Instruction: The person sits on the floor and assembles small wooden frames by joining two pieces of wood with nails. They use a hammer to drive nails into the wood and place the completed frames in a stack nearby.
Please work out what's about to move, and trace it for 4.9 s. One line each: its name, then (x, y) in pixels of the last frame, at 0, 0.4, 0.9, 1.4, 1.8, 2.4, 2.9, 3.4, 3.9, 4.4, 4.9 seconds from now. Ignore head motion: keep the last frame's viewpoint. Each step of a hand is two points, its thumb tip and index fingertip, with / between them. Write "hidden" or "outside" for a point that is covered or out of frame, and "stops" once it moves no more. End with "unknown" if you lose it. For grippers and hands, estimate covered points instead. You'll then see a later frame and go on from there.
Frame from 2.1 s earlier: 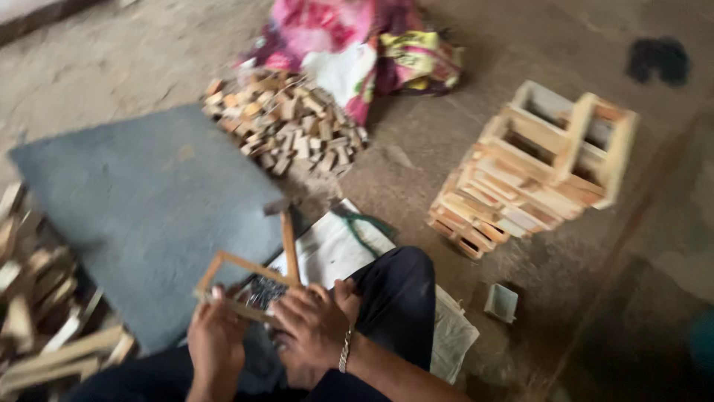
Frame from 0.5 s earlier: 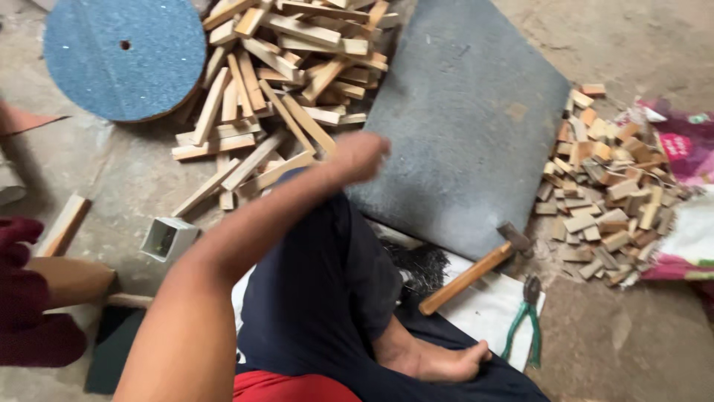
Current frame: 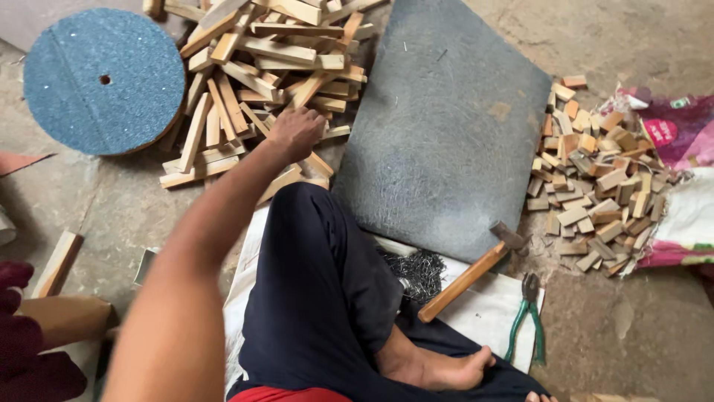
long pale wooden strip: (310, 127) (308, 126) (448, 259) (438, 269) (435, 225) (429, 208) (399, 189) (400, 194) (400, 194) (401, 196) (397, 190)
small wooden block: hidden hidden hidden hidden (563, 252) (511, 241) (434, 229) (434, 223) hidden hidden hidden
left hand: (315, 130)/(316, 128) (258, 109)/(265, 85) (416, 231)/(423, 223) (430, 275)/(440, 255) (434, 228)/(442, 218) (435, 212)/(442, 201) (431, 210)/(436, 200) (426, 222)/(442, 205) (426, 224)/(441, 206) (430, 223)/(443, 210) (429, 219)/(435, 210)

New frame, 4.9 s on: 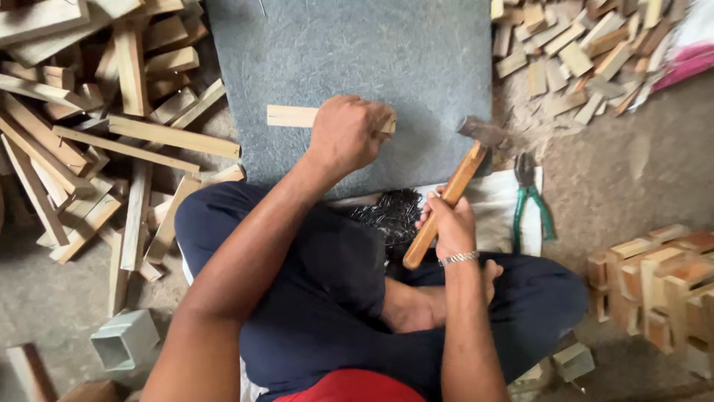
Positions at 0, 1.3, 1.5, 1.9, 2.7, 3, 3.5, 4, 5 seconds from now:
wooden-handled hammer: (455, 188) (443, 193) (431, 179) (403, 174) (475, 169) (404, 172) (393, 175) (413, 176) (444, 186)
left hand: (384, 139)/(386, 126) (384, 129)/(382, 119) (384, 124)/(381, 120) (384, 130)/(380, 121) (386, 130)/(385, 119) (387, 129)/(385, 121) (386, 127)/(384, 119) (384, 131)/(382, 124) (389, 144)/(388, 118)
right hand: (432, 197)/(441, 191) (419, 220)/(451, 199) (418, 217)/(435, 209) (407, 204)/(430, 185) (444, 220)/(471, 198) (406, 212)/(432, 183) (400, 212)/(417, 184) (410, 207)/(434, 185) (425, 205)/(435, 200)

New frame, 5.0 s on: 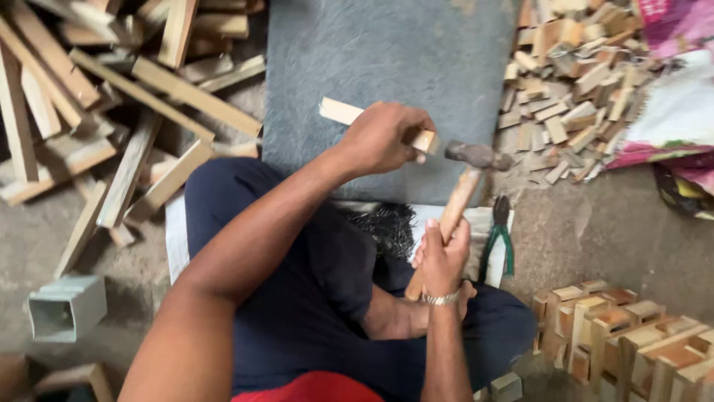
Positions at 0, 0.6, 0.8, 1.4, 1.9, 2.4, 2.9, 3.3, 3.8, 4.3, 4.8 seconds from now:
wooden-handled hammer: (455, 208) (470, 208) stops
long pale wooden strip: (376, 124) (417, 183) (428, 192) (435, 163) (423, 148) (387, 154) (402, 161) (423, 155) (430, 158) (433, 157) (419, 154)
small wooden block: (425, 144) (415, 120) (422, 128) hidden hidden (352, 136) (378, 141) hidden hidden hidden hidden
small wooden block: hidden hidden hidden (535, 185) (523, 207) (404, 183) (396, 182) hidden hidden hidden hidden
left hand: (419, 160)/(425, 136) (401, 138)/(397, 117) (404, 139)/(371, 106) (419, 187)/(437, 156) (426, 173)/(441, 132) (391, 179)/(402, 160) (412, 187)/(420, 162) (412, 178)/(422, 156) (416, 179)/(423, 156) (417, 177)/(424, 153) (412, 172)/(418, 151)
right hand: (431, 221)/(437, 219) (413, 223)/(442, 207) (430, 218)/(439, 202) (536, 178)/(552, 175) (532, 206)/(557, 194) (414, 187)/(422, 163) (412, 183)/(422, 158) (410, 176)/(423, 151) (408, 180)/(422, 152) (408, 177)/(423, 149) (437, 190)/(460, 175)

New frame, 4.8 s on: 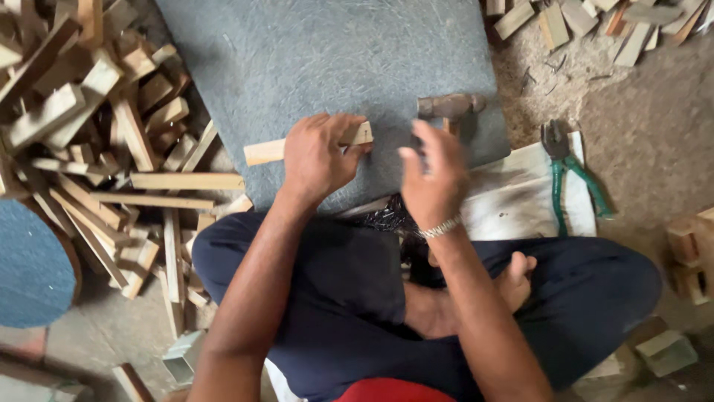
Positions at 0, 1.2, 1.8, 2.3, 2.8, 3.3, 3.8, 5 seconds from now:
wooden-handled hammer: (448, 151) (559, 127) (461, 149) (462, 163) (474, 162) (476, 156) (477, 160) (447, 181)
long pale wooden strip: (308, 144) (297, 138) (293, 132) (273, 190) (335, 154) (348, 160) (348, 160) (308, 159)
long yellowish wooden strip: (186, 181) (186, 181) (186, 181) (186, 181) (186, 181) (209, 179) (144, 321) (83, 148)
small wooden block: hidden (238, 157) (231, 151) (267, 187) (279, 152) (291, 162) (291, 162) hidden
small wooden block: hidden hidden hidden (370, 128) (420, 94) (419, 101) (419, 101) (362, 170)
left hand: (368, 145)/(360, 121) (366, 130)/(334, 64) (362, 127)/(324, 53) (314, 154)/(289, 127) (302, 148)/(298, 137) (234, 169)/(234, 159) (118, 285)/(110, 226) (157, 131)/(123, 102)
right hand: (407, 150)/(418, 125) (479, 227)/(490, 210) (420, 204)/(443, 201) (443, 177)/(446, 185) (451, 169)/(452, 184) (449, 170)/(456, 176) (451, 173)/(469, 166) (376, 167)/(362, 157)

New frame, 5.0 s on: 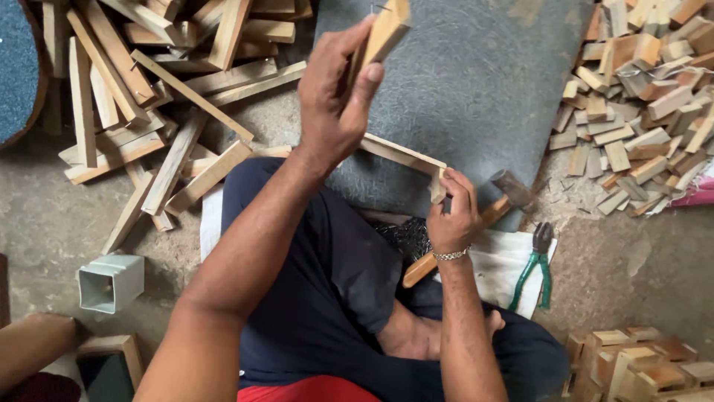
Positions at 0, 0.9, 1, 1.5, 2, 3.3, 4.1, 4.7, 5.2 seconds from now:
wooden-handled hammer: (477, 224) (477, 224) (477, 224) (477, 224) (477, 224) (477, 224) (473, 233) outside (532, 235)
long pale wooden strip: (396, 154) (399, 146) (401, 144) (404, 157) (405, 157) (410, 153) (405, 150) (402, 142) (390, 137)
long yellowish wooden strip: (374, 47) (392, 161) (399, 155) (410, 152) (409, 151) (406, 160) (407, 151) (401, 145) (388, 146)
small wooden block: (437, 188) (444, 165) hidden hidden hidden hidden hidden hidden hidden
left hand: (378, 65)/(369, 22) (386, 159)/(374, 148) (404, 187)/(387, 170) (437, 176)/(459, 157) (444, 185)/(459, 168) (443, 188)/(457, 166) (440, 182)/(452, 163) (437, 168)/(466, 96) (430, 167)/(457, 91)
right hand: (444, 191)/(445, 178) (436, 196)/(450, 176) (437, 185)/(453, 164) (446, 187)/(470, 158) (437, 186)/(454, 162) (435, 186)/(453, 159) (449, 241)/(463, 238) (567, 384)/(557, 377) (481, 252)/(494, 247)

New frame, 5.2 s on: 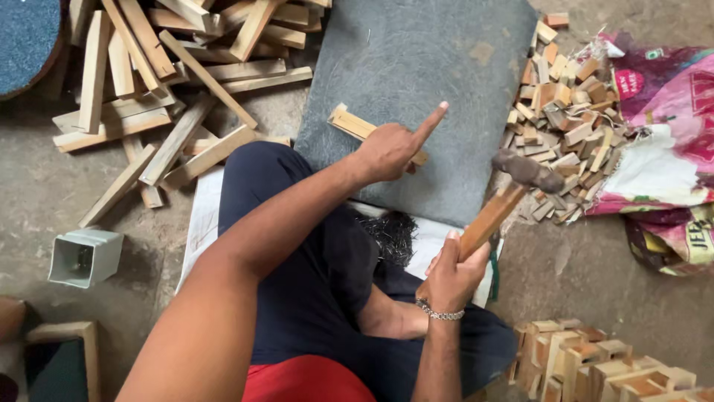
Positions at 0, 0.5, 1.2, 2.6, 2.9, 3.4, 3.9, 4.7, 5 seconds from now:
wooden-handled hammer: (489, 221) (441, 206) (462, 218) (462, 218) (462, 218) (468, 211) (487, 238) (501, 240) (457, 221)
long pale wooden strip: (378, 132) (391, 146) (398, 176) hidden hidden hidden (407, 167) (396, 158) hidden
long yellowish wooden strip: (377, 137) (417, 122) (399, 164) (393, 167) (394, 167) (395, 163) (413, 159) (402, 149) (390, 149)
left hand: (408, 164)/(437, 99) (434, 131)/(437, 99) (373, 155)/(343, 137) (418, 190)/(430, 172) (422, 192)/(432, 174) (424, 191)/(432, 169) (437, 184)/(474, 130) (426, 182)/(469, 120) (429, 187)/(425, 172)
right hand: (449, 234)/(458, 232) (426, 206)/(424, 213) (416, 194)/(441, 175) (416, 185)/(431, 170) (416, 186)/(430, 172) (435, 219)/(467, 215) (458, 261)/(457, 263) (454, 257)/(458, 261) (438, 226)/(432, 232)

